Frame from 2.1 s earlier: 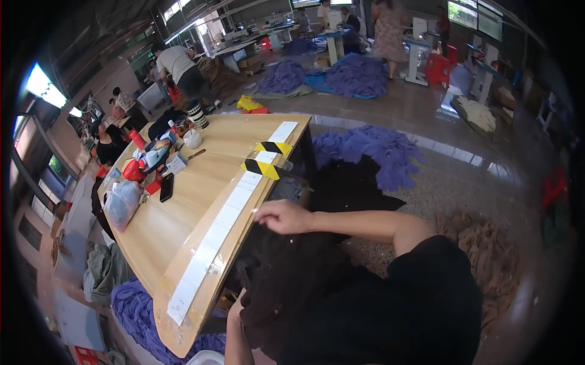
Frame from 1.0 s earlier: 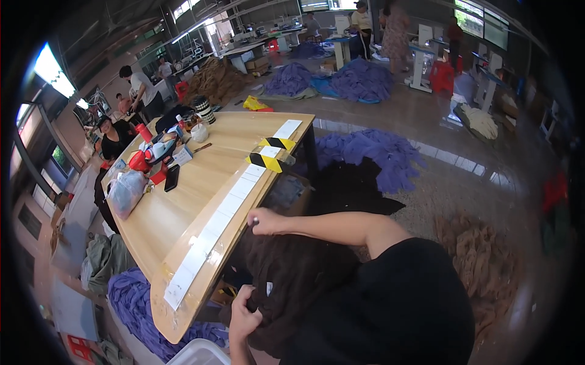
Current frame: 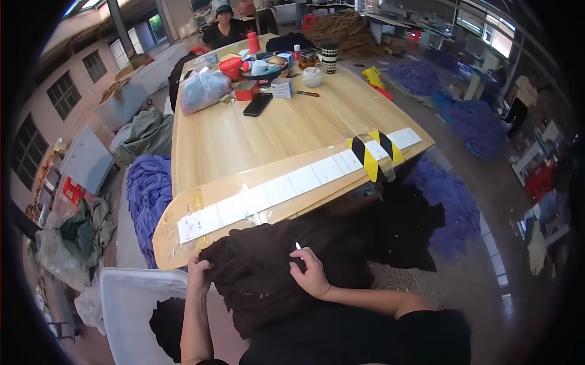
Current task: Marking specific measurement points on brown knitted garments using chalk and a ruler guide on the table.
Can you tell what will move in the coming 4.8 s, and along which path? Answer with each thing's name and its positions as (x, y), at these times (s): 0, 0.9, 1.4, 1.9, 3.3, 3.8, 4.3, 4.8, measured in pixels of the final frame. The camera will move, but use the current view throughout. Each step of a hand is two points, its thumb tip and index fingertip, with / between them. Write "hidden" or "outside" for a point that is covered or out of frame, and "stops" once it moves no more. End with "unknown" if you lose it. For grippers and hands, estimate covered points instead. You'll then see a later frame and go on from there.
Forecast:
white chalk stick: (299, 247) (301, 234) (272, 246) (284, 241) (283, 241) (281, 241) (280, 242) (310, 217)
brown knitted garment with embroidered logo: (256, 265) (272, 245) (258, 248) (271, 248) (269, 253) (266, 253) (267, 257) (268, 244)
left hand: (210, 266)/(211, 254) (222, 263)/(219, 251) (208, 264)/(207, 255) (205, 262)/(209, 254) (291, 228)/(296, 224) (354, 183)/(359, 182) (387, 156)/(393, 157) (223, 272)/(228, 268)
right hand: (293, 264)/(294, 256) (290, 254)/(293, 245) (267, 266)/(267, 259) (279, 260)/(281, 251) (275, 259)/(278, 251) unknown

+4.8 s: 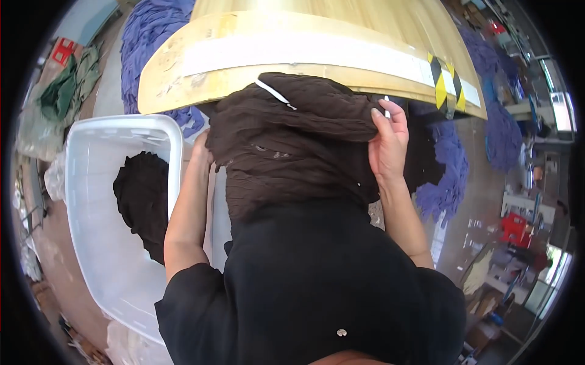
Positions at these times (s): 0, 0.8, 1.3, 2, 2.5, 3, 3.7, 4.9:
white chalk stick: (387, 107) (374, 87) (363, 71) (348, 59) (353, 65) (510, 130) (465, 94) hidden
brown knitted garment with embroidered logo: (297, 109) (290, 106) (294, 98) (307, 87) (305, 96) (300, 248) (287, 107) (295, 146)
left hand: (215, 128)/(223, 123) (249, 134)/(250, 120) (244, 88)/(252, 95) (253, 85)/(261, 80) (316, 65)/(326, 65) unknown
right hand: (377, 114)/(381, 104) (373, 73)/(373, 59) (346, 83)/(357, 59) (343, 73)/(341, 60) (331, 107)/(344, 79) (493, 131)/(506, 115) (458, 95)/(458, 92) (275, 69)/(269, 62)

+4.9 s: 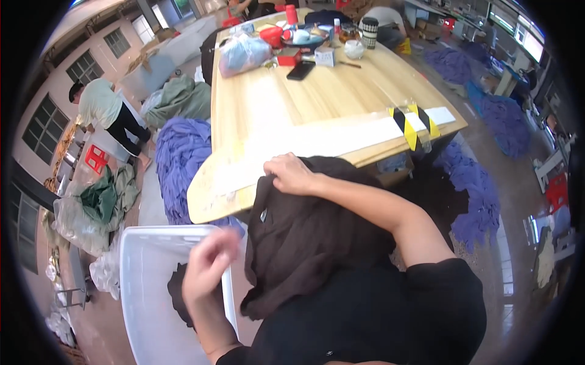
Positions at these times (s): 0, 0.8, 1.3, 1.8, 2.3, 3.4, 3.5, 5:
white chalk stick: hidden (450, 116) (403, 112) (396, 116) hidden (402, 122) (402, 121) (369, 126)
brown knitted garment with embroidered logo: (306, 228) (296, 196) (307, 190) (308, 194) (316, 186) (341, 171) (341, 171) (324, 178)
left hand: (236, 257)/(236, 239) (199, 200)/(203, 191) (235, 180)/(237, 181) (234, 178)/(234, 181) (238, 176)/(236, 179) (387, 154)/(388, 138) stops
right hand: (277, 179)/(272, 175) (440, 129)/(441, 117) (404, 116)/(403, 116) (394, 125)/(394, 125) (397, 124)/(398, 124) (401, 121)/(399, 119) (400, 121)/(398, 119) (370, 126)/(370, 126)

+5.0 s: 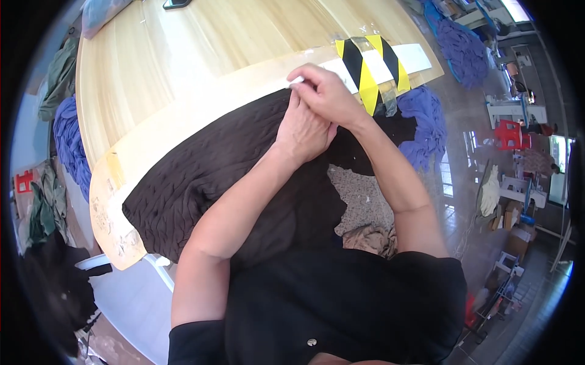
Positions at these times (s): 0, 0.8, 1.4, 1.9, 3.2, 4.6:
white chalk stick: (297, 81) (221, 109) (170, 145) (143, 175) hidden hidden
brown knitted garment with embroidered logo: (233, 173) (213, 183) (215, 192) (225, 195) (161, 205) (158, 1)
left hand: (334, 123)/(332, 99) (338, 123)/(335, 97) (343, 121)/(338, 92) (346, 119)/(341, 91) (163, 243)/(165, 231) unknown
right hand: (300, 82)/(299, 80) (221, 118)/(225, 112) (172, 152)/(174, 149) (143, 179)/(142, 177) unknown

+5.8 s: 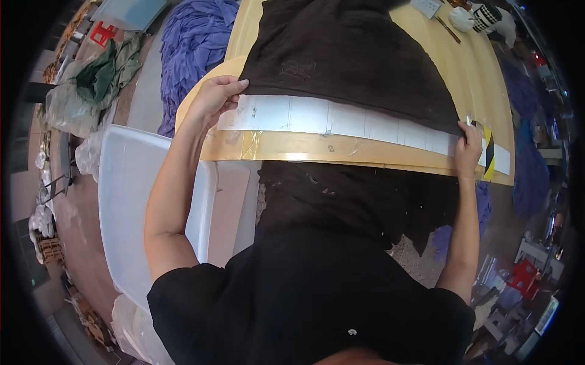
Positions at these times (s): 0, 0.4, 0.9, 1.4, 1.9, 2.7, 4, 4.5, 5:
white chalk stick: (469, 120) (459, 135) (462, 138) (461, 134) (463, 148) (434, 140) (337, 109) (297, 106) (436, 83)
brown knitted garment with embroidered logo: (343, 64) (342, 75) (364, 70) (377, 77) (364, 78) (356, 77) (351, 80) (352, 78) (333, 62)
left hand: (246, 84)/(243, 87) (245, 110)/(245, 110) (380, 120)/(392, 115) (442, 163)/(448, 157) (439, 182)/(450, 162) (435, 180)/(445, 168) (445, 181)/(454, 165) (448, 180)/(454, 163) (409, 108)/(429, 80)
right hand: (466, 135)/(463, 125) (458, 150)/(453, 139) (458, 146)/(456, 133) (462, 136)/(458, 129) (459, 150)/(458, 144) (434, 142)/(432, 138) (336, 113)/(335, 110) (296, 110)/(293, 107) (439, 83)/(432, 79)

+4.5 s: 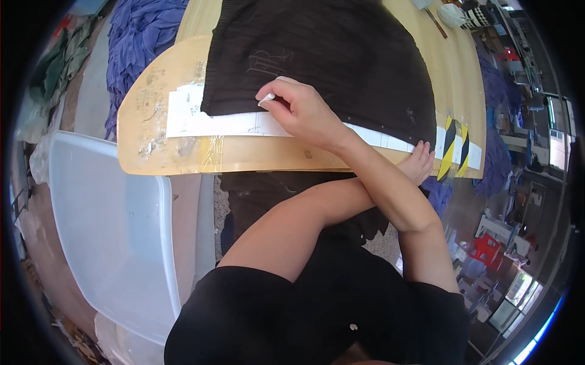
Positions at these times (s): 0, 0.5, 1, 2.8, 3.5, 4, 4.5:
white chalk stick: (267, 99) (440, 88) (358, 181) hidden (331, 258) (365, 225) (468, 188)
brown knitted garment with embroidered logo: (320, 59) (303, 44) (300, 58) hidden (127, 212) stops
brown knitted garment with white label: hidden (299, 217) (299, 217) (314, 291) (302, 290) (323, 274) (316, 212)
left hand: (423, 174)/(431, 158) (393, 102)/(420, 76) outside (68, 302)/(67, 283) (283, 256)/(297, 240) (312, 241)/(320, 224) (171, 150)/(182, 137)
right hand: (265, 103)/(261, 99) (445, 89)/(436, 83) (358, 200)/(354, 190) (448, 230)/(453, 216) (324, 280)/(335, 284) (341, 249)/(350, 240) (457, 198)/(466, 190)

